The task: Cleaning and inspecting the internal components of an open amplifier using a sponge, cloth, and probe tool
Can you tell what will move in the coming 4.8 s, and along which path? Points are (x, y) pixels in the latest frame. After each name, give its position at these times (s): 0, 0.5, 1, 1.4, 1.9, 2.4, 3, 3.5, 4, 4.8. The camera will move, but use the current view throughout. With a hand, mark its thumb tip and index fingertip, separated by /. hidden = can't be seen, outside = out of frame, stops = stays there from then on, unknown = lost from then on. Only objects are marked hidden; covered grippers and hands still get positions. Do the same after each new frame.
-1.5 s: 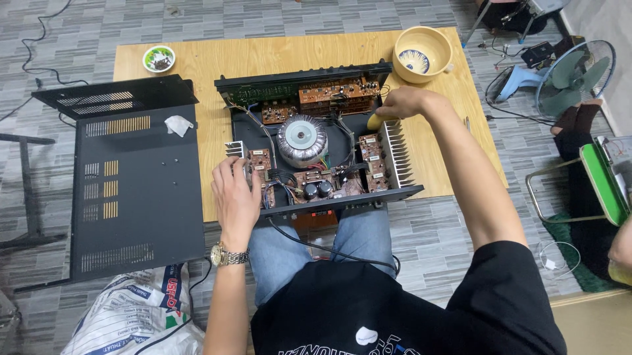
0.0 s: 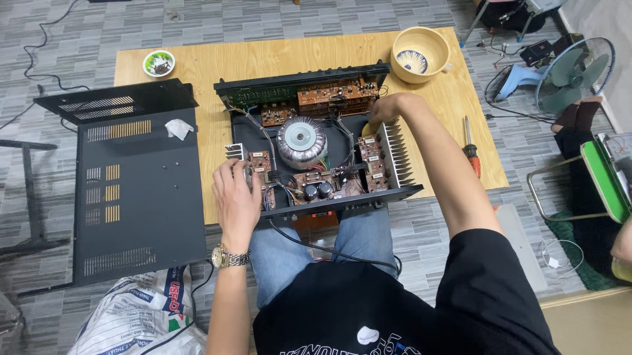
round yellow sponge: (369, 128) (369, 130) (376, 122) (375, 108) (238, 120) (243, 136) hidden hidden hidden (224, 146)
left hand: (254, 176)/(247, 166) (254, 176)/(247, 167) (255, 176)/(248, 166) (254, 175)/(242, 163) (248, 173)/(235, 160) (250, 179)/(239, 165) stops
right hand: (368, 121)/(371, 125) (366, 124)/(372, 122) (379, 114)/(380, 118) (375, 94)/(379, 100) (240, 111)/(245, 121) (242, 131)/(245, 132) (235, 140)/(239, 144) (235, 142)/(242, 147) (233, 141)/(239, 146) (223, 140)/(228, 143)

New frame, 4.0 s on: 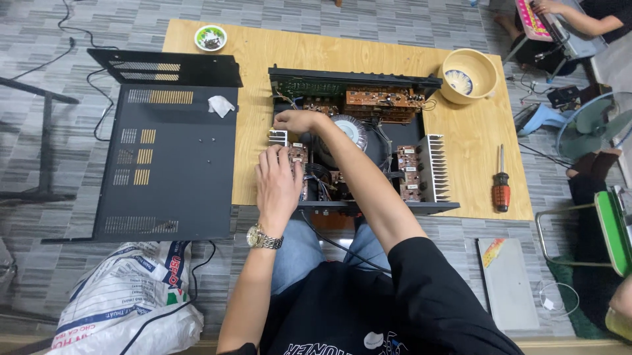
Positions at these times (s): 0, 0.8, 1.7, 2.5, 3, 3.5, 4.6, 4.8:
round yellow sponge: hidden (267, 128) (274, 123) (270, 128) (295, 133) (349, 180) (266, 178) (253, 162)
left hand: (296, 164)/(289, 152) (297, 164)/(289, 152) (297, 162)/(289, 151) (299, 162)/(291, 151) (299, 161)/(290, 149) (353, 192)/(343, 162) (264, 171)/(264, 187) (244, 151)/(254, 154)
right hand: (271, 125)/(274, 131) (268, 122)/(271, 125) (279, 118)/(280, 120) (275, 122)/(275, 128) (307, 114)/(300, 121) (366, 172)/(359, 166) (479, 171)/(474, 174) (473, 174)/(469, 174)

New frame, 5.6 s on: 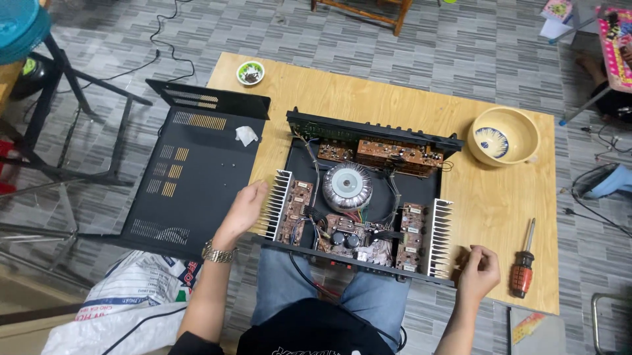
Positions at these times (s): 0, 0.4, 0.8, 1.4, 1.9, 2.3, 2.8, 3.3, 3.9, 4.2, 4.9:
round yellow sponge: (265, 193) (256, 162) (280, 168) (265, 167) (273, 175) (275, 178) (279, 183) (262, 206) (259, 213) (262, 215) (288, 211)
left hand: (266, 182)/(259, 199) (256, 164)/(261, 166) (284, 167)/(282, 174) (258, 156)/(263, 155) (276, 168)/(277, 172) (276, 175)/(279, 179) (274, 194)/(278, 178) (260, 210)/(262, 217) (260, 215)/(258, 230) (256, 221)/(264, 226) (278, 228)/(291, 207)

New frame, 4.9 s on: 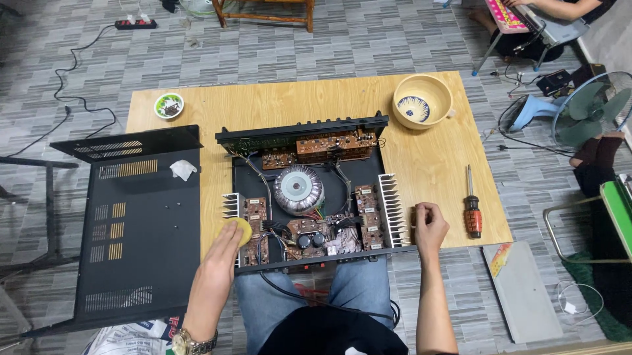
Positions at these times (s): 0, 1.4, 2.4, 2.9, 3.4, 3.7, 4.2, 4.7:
round yellow sponge: (240, 232) (246, 258) (242, 264) (237, 260) (271, 264) (271, 260) (264, 250) (310, 258)
left hand: (235, 252)/(242, 227) (241, 263)/(242, 259) (246, 272)/(244, 265) (239, 267)/(237, 262) (256, 280)/(269, 260) (264, 267)/(269, 255) (258, 249)/(262, 240) (301, 267)/(309, 255)

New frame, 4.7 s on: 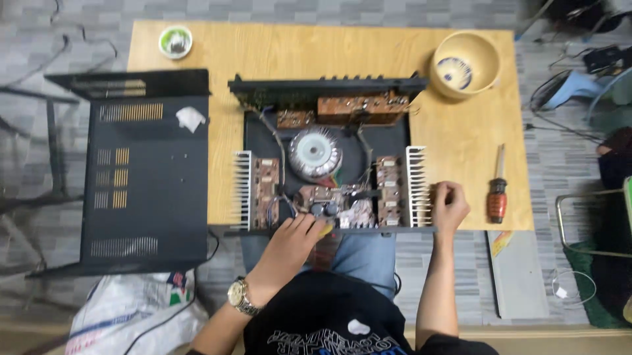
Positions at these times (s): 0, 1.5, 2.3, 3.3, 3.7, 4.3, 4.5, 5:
round yellow sponge: (325, 230) (334, 206) (329, 204) (356, 220) (375, 222) (401, 226) (402, 219) (447, 213)
left hand: (314, 238)/(325, 226) (320, 210)/(333, 199) (312, 202)/(329, 197) (347, 223)/(358, 213) (381, 232)/(378, 227) (406, 235)/(406, 229) (412, 225)/(414, 225) (445, 218)/(455, 211)

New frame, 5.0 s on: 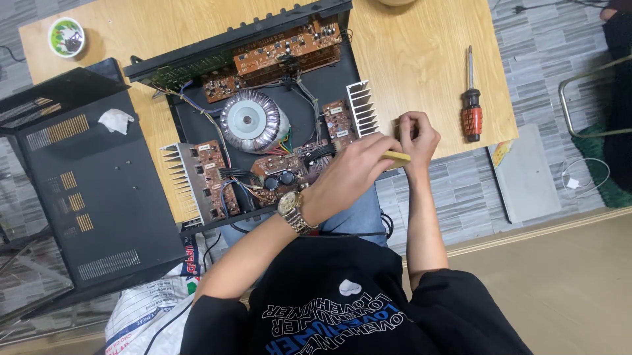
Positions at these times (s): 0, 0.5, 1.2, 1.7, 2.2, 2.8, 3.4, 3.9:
round yellow sponge: (396, 156) (347, 152) (267, 187) (311, 218) (428, 141) (417, 96) stops
small white cloth: (116, 121) (116, 121) (116, 121) (116, 121) (116, 121) (116, 121) (113, 125) (94, 236)
left hand: (393, 163)/(402, 153) (347, 158)/(356, 149) (266, 185)/(260, 183) (291, 227)/(284, 223) (235, 236)/(235, 237) (185, 249)/(189, 246) (157, 282)/(163, 281) (154, 268)/(136, 264)
right hand: (406, 117)/(403, 119) (407, 118)/(403, 121) (431, 166)/(435, 171) (336, 217)/(346, 194) (440, 153)/(439, 153) (268, 59)/(262, 45) (120, 121)/(102, 111) (85, 240)/(102, 227)

